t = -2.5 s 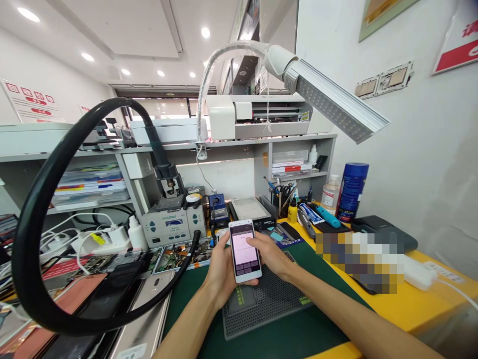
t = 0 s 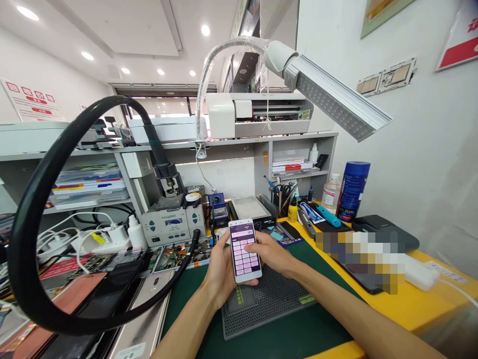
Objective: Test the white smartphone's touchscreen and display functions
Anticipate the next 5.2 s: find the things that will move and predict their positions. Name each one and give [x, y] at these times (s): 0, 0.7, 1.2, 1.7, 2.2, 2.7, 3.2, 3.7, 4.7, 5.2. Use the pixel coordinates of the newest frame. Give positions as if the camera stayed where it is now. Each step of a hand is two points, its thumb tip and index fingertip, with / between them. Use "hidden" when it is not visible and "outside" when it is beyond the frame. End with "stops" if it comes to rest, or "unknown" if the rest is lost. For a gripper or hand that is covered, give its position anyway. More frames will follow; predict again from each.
white smartphone: [245, 250] [245, 251] [245, 251] [245, 251] [244, 241] [256, 228] [256, 228] [256, 228] [245, 246] [234, 240]
left hand: [234, 231]/[255, 242] [234, 230]/[255, 242] [235, 231]/[256, 242] [234, 231]/[255, 242] [240, 231]/[248, 231] [239, 232]/[244, 234] [239, 233]/[244, 233] [240, 234]/[245, 233] [237, 237]/[251, 234] [228, 227]/[240, 228]
right hand: [246, 247]/[240, 244] [244, 243]/[240, 243] [248, 249]/[240, 243] [247, 255]/[238, 243] [239, 252]/[236, 237] [261, 216]/[240, 233] [260, 216]/[241, 233] [259, 217]/[241, 233] [249, 254]/[232, 250] [243, 244]/[235, 260]

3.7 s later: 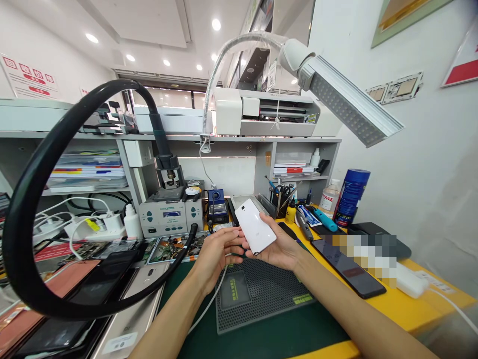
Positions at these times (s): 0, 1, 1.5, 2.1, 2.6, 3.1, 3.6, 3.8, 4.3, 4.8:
white smartphone: [255, 226] [245, 243] [234, 236] [226, 233] [227, 234] [230, 228] [228, 231] [229, 231] [237, 239] [240, 241]
left hand: [240, 230]/[244, 230] [237, 233]/[251, 232] [229, 223]/[240, 225] [230, 224]/[231, 228] [233, 225]/[231, 230] [220, 215]/[227, 225] [210, 211]/[237, 227] [211, 212]/[238, 226] [223, 218]/[248, 233] [227, 220]/[251, 236]
right hand: [260, 215]/[240, 230] [248, 250]/[231, 246] [242, 241]/[233, 256] [241, 259]/[227, 239] [241, 261]/[226, 239] [239, 250]/[229, 236] [240, 256]/[231, 242] [241, 256]/[232, 242] [245, 235]/[234, 246] [250, 226]/[235, 246]

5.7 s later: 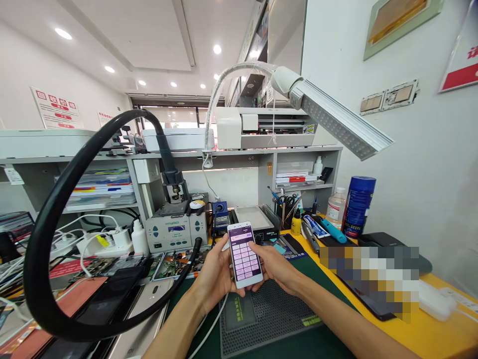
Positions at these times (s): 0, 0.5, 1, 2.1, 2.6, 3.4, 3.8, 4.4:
left hand: [230, 235]/[254, 249] [231, 234]/[254, 250] [231, 239]/[250, 251] [240, 249]/[250, 250] [239, 256]/[248, 251] [232, 236]/[251, 247] [232, 238]/[250, 254] [239, 249]/[248, 251]
right hand: [251, 241]/[240, 263] [254, 238]/[239, 257] [256, 237]/[237, 256] [255, 238]/[242, 252] [255, 238]/[242, 254] [257, 235]/[244, 253] [254, 240]/[245, 259] [254, 238]/[243, 249]

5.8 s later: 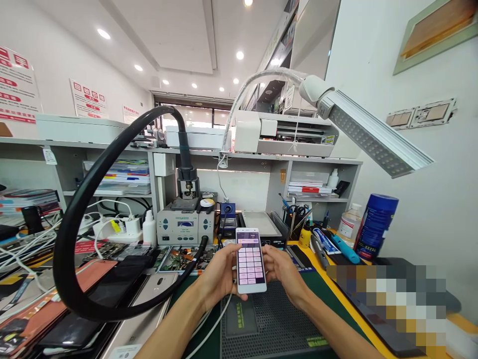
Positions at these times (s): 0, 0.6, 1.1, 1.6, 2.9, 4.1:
left hand: [241, 244]/[255, 251] [251, 253]/[259, 251] [251, 255]/[259, 251] [249, 262]/[259, 252] stops

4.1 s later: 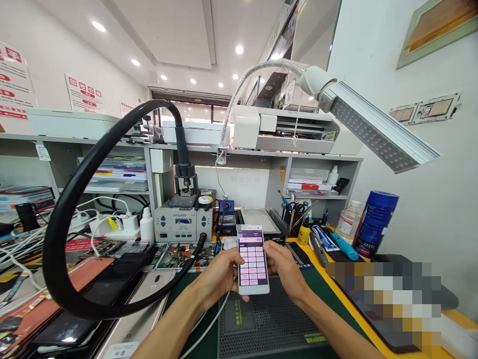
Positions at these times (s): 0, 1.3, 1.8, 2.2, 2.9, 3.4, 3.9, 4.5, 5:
left hand: [247, 261]/[257, 253] [243, 262]/[256, 254] [237, 251]/[252, 255] [237, 250]/[253, 256] [246, 257]/[258, 259] [248, 254]/[262, 254] [242, 240]/[264, 254] stops
right hand: [264, 243]/[254, 254] [260, 246]/[254, 253] [263, 245]/[246, 248] [261, 249]/[244, 245] [267, 237]/[249, 249] [260, 264]/[251, 254] [263, 246]/[248, 249] [269, 235]/[248, 243] [266, 238]/[248, 247]

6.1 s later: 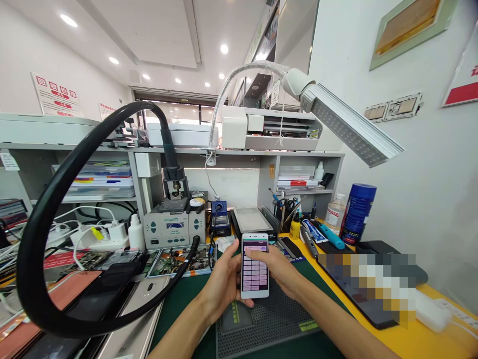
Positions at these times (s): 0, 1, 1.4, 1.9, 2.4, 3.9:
left hand: [238, 242]/[262, 254] [229, 236]/[255, 248] stops
right hand: [249, 249]/[244, 253] [252, 269]/[241, 251] [252, 264]/[241, 249] [255, 243]/[243, 245] [257, 236]/[245, 247] [259, 234]/[241, 241]

